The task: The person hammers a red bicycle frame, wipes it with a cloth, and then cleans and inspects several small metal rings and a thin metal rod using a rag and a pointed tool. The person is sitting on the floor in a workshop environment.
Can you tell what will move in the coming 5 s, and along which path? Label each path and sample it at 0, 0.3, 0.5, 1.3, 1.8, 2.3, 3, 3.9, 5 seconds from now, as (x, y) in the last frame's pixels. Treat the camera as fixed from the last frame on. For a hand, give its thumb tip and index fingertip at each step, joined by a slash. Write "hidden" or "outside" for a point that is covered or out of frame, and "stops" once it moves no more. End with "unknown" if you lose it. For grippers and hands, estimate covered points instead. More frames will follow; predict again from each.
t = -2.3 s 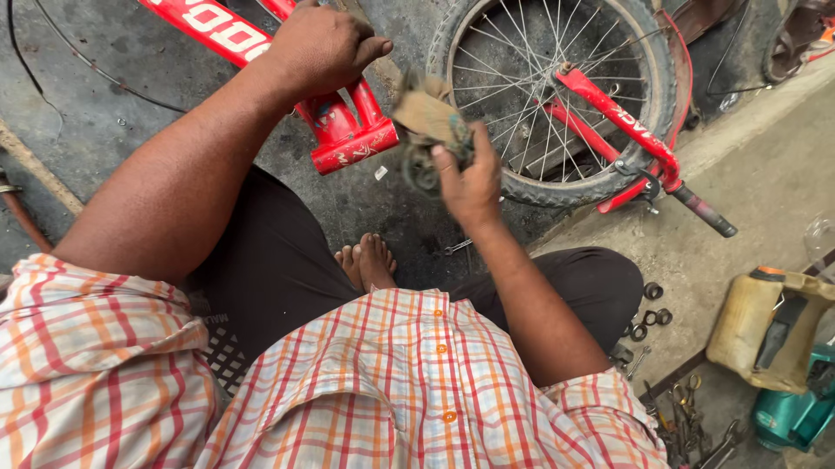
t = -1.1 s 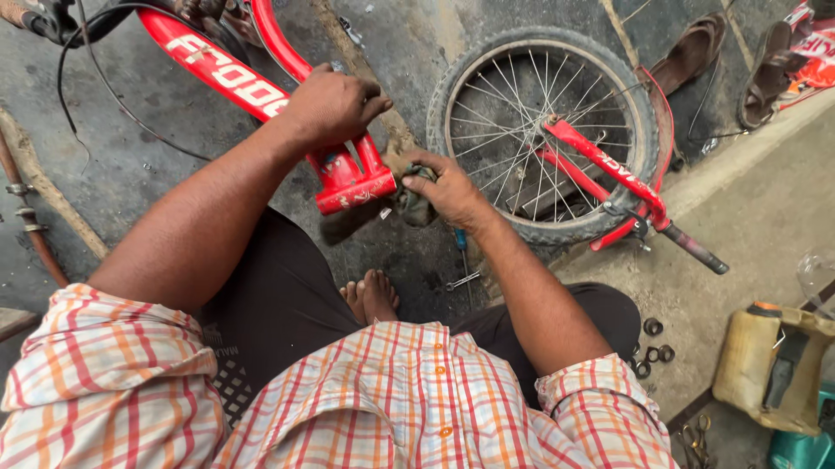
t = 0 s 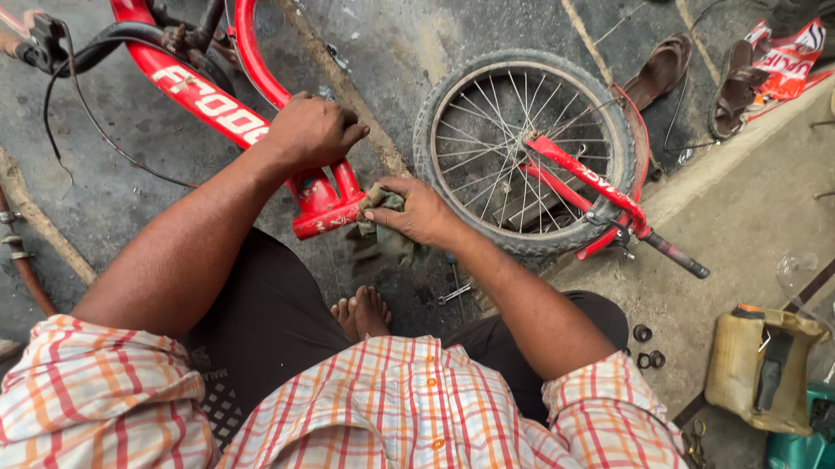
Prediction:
red bicycle frame: (250, 130) (251, 130) (256, 136) (300, 138) (309, 140) (310, 139) (311, 139) (314, 138) (320, 137)
dirty olive rag: (382, 219) (398, 192) (418, 204) (354, 245) (336, 238) (351, 241) (357, 226) (341, 242) (334, 196)
left hand: (366, 130)/(349, 132) (369, 136)/(351, 140) (383, 134)/(368, 125) (332, 229)/(325, 199) (333, 215)/(329, 204) (329, 211)/(311, 206) (345, 201)/(314, 187) (357, 229)/(339, 215) (360, 221)/(354, 196)
right hand: (367, 216)/(369, 205) (406, 203)/(408, 194) (425, 190)/(437, 179) (397, 195)/(399, 169) (391, 201)/(399, 177) (390, 203)/(398, 173) (393, 203)/(400, 174) (395, 201)/(403, 172) (403, 208)/(412, 169)

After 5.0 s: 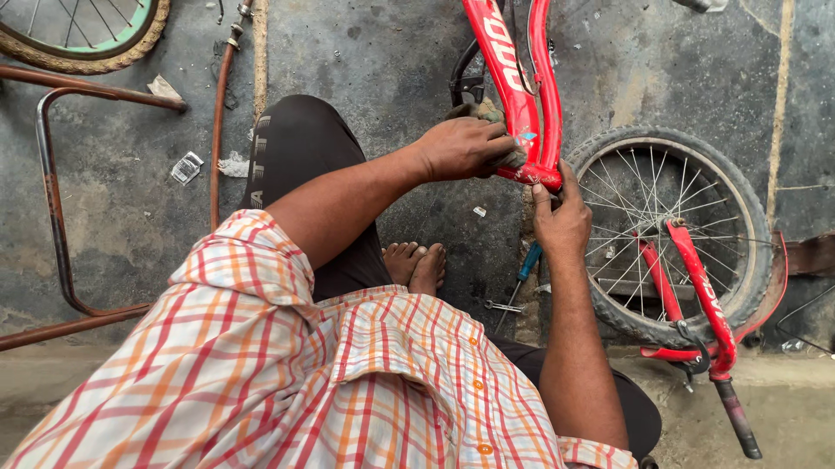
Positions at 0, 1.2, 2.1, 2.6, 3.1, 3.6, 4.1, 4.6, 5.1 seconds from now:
red bicycle frame: (515, 85) (532, 82) (525, 73) (525, 71) (519, 70) (513, 50) (509, 47) (524, 74) (520, 69)
dirty olive rag: (493, 137) (468, 160) (537, 149) (539, 173) (542, 107) (535, 96) (543, 101) (548, 196) (510, 160)
left hand: (496, 171)/(509, 147) (474, 169)/(478, 155) (501, 151)/(504, 156) (503, 157)/(503, 164) (492, 135)/(507, 163) (469, 116)/(510, 147) (467, 113)/(506, 141) (474, 112)/(501, 162) (486, 128)/(484, 138)
right hand: (534, 185)/(564, 160) (537, 198)/(556, 159) (542, 135)/(555, 140) (544, 151)/(543, 170) (537, 124)/(566, 93) (485, 121)/(487, 93) (484, 126)/(485, 99) (563, 207)/(571, 184) (519, 164)/(538, 159)

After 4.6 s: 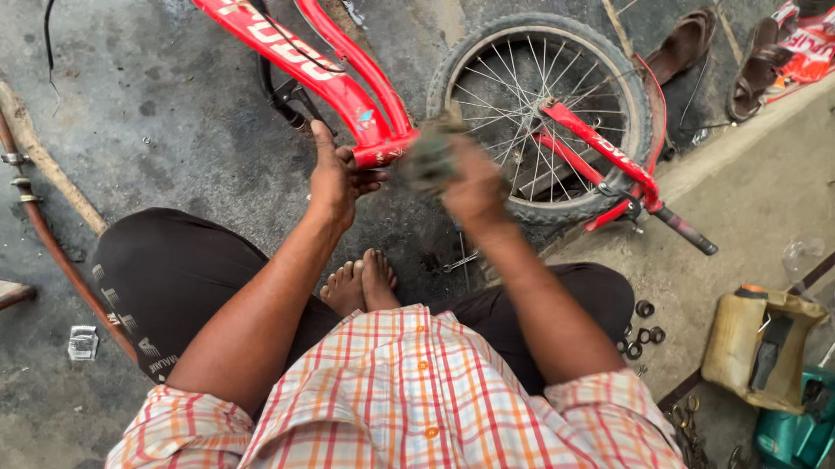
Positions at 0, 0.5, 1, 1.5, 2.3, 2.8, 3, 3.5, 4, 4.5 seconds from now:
red bicycle frame: (324, 73) (308, 64) (328, 96) (323, 99) (363, 114) (367, 117) (387, 125) (374, 130) stops
dirty olive rag: (431, 156) (390, 142) (465, 224) stops
dark metal ring cup: (645, 309) (645, 309) (645, 309) (638, 309) (771, 385) (808, 410) (822, 420) (789, 406) (803, 423) (670, 394)
left hand: (312, 126)/(373, 148) (336, 130)/(343, 137) (283, 100)/(312, 114) (282, 102)/(277, 97) (361, 100)/(341, 102) (368, 109)/(345, 102) (389, 115)/(367, 104) (715, 389)/(772, 386) (683, 381)/(738, 399) (550, 307)/(560, 299)
right hand: (447, 160)/(440, 136) (388, 143)/(404, 125) (557, 232)/(565, 221) (632, 308)/(638, 307) (770, 401)/(752, 384) (791, 422)/(795, 403) (795, 431)/(812, 403) (768, 415)/(742, 369) (759, 416)/(731, 373) (644, 377)/(656, 378)

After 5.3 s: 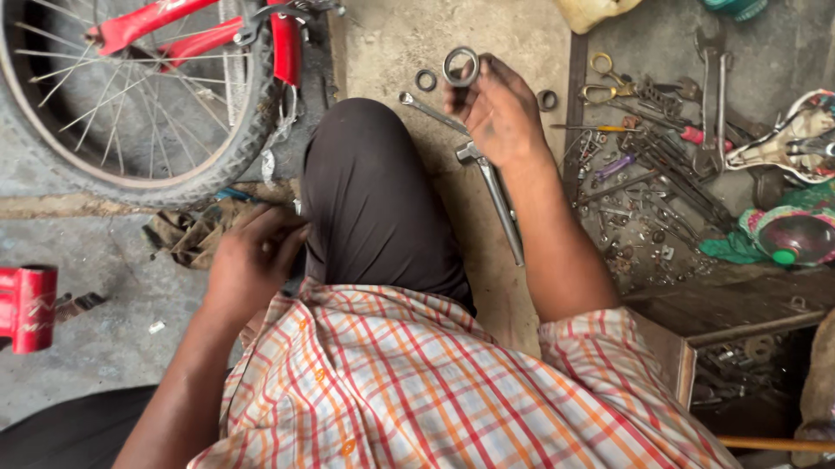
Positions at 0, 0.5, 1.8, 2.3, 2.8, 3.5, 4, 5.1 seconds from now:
dirty olive rag: (193, 234) (193, 234) (193, 234) (193, 234) (193, 234) (193, 234) (166, 246) (188, 218)
dark metal ring cup: (461, 66) (419, 146) (547, 100) stops
brass-colored ring cup: hidden hidden (507, 102) (380, 139) (267, 205) (200, 219) (47, 266) (73, 240)
left hand: (304, 232)/(301, 224) (397, 190)/(410, 170) (303, 243)/(299, 232) (317, 180)/(331, 162) (277, 205)/(283, 185) (203, 212)/(234, 205) (59, 278)/(72, 212) (85, 246)/(73, 192)
right hand: (483, 69)/(468, 70) (448, 141)/(436, 159) (497, 97)/(496, 96) (407, 122)/(402, 131) (307, 185)/(298, 167) (254, 185)/(240, 166) (223, 244)/(199, 214) (193, 183)/(201, 188)

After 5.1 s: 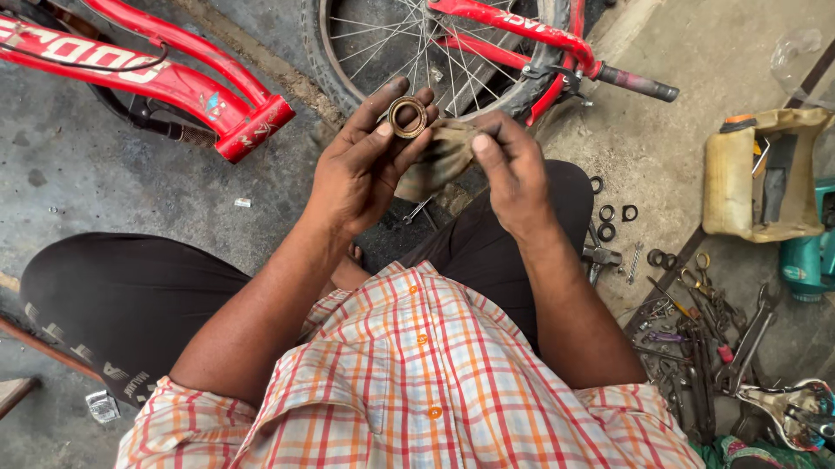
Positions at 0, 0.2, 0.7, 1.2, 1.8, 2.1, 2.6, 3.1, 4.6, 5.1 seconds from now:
dirty olive rag: (437, 156) (433, 138) (436, 176) (474, 145) (445, 158) (435, 193) stops
brass-colored ring cup: (407, 117) (418, 124) (423, 146) (431, 147) (432, 156) (416, 132) (443, 156) (513, 161) hidden (642, 225)
thin silver metal ring: (607, 212) (607, 212) (607, 212) (607, 212) (607, 212) (607, 212) (607, 212) hidden (616, 201) (461, 165)
left hand: (388, 124)/(401, 81) (408, 136)/(418, 94) (413, 152)/(423, 125) (415, 152)/(431, 124) (428, 168)/(436, 132) (405, 137)/(415, 104) (434, 164)/(433, 119) (454, 195)/(458, 155) (413, 196)/(407, 186) (466, 172)/(467, 148)
right hand: (477, 140)/(470, 145) (435, 146)/(453, 120) (441, 141)/(448, 133) (497, 120)/(501, 107) (437, 157)/(448, 150) (459, 163)/(460, 129) (457, 164)/(458, 134) (522, 173)/(528, 164) (615, 197)/(618, 187) (466, 158)/(466, 152)

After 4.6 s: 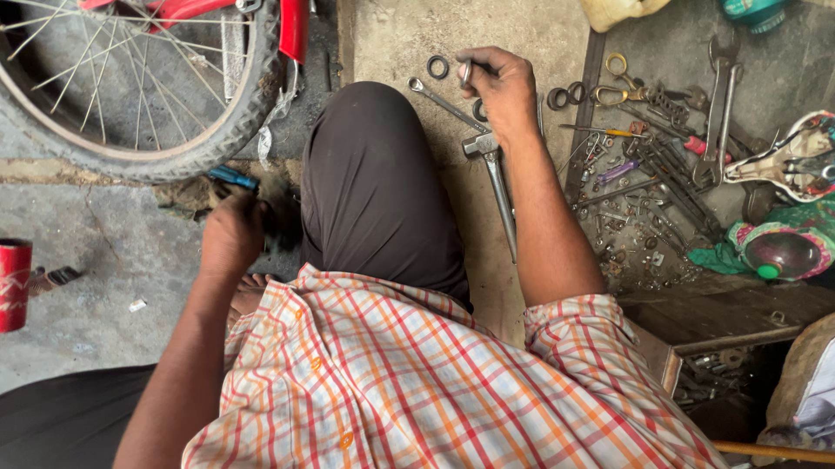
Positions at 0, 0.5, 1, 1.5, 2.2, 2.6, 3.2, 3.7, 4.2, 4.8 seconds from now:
dirty olive rag: (202, 199) (202, 199) (281, 206) (135, 197) (213, 169) (219, 168) (177, 217) (211, 175) (220, 180) (217, 200)
thin silver metal ring: (467, 72) (195, 202) (91, 221) (136, 241) hidden hidden hidden hidden hidden hidden
left hand: (265, 208)/(255, 201) (222, 196)/(203, 171) (117, 204)/(118, 195) (133, 202)/(180, 211) (209, 145)/(195, 123) (220, 139)/(208, 118) (250, 221)/(246, 208) (258, 174)/(251, 158) (257, 181)/(250, 162) (199, 202)/(214, 192)
right hand: (459, 71)/(456, 57) (219, 177)/(215, 170) (275, 182)/(283, 178) (178, 208)/(154, 200) (226, 177)/(227, 160) (235, 200)/(229, 189) (219, 243)/(195, 234) (236, 195)/(240, 188) (240, 191)/(240, 179) (250, 209)/(231, 194)

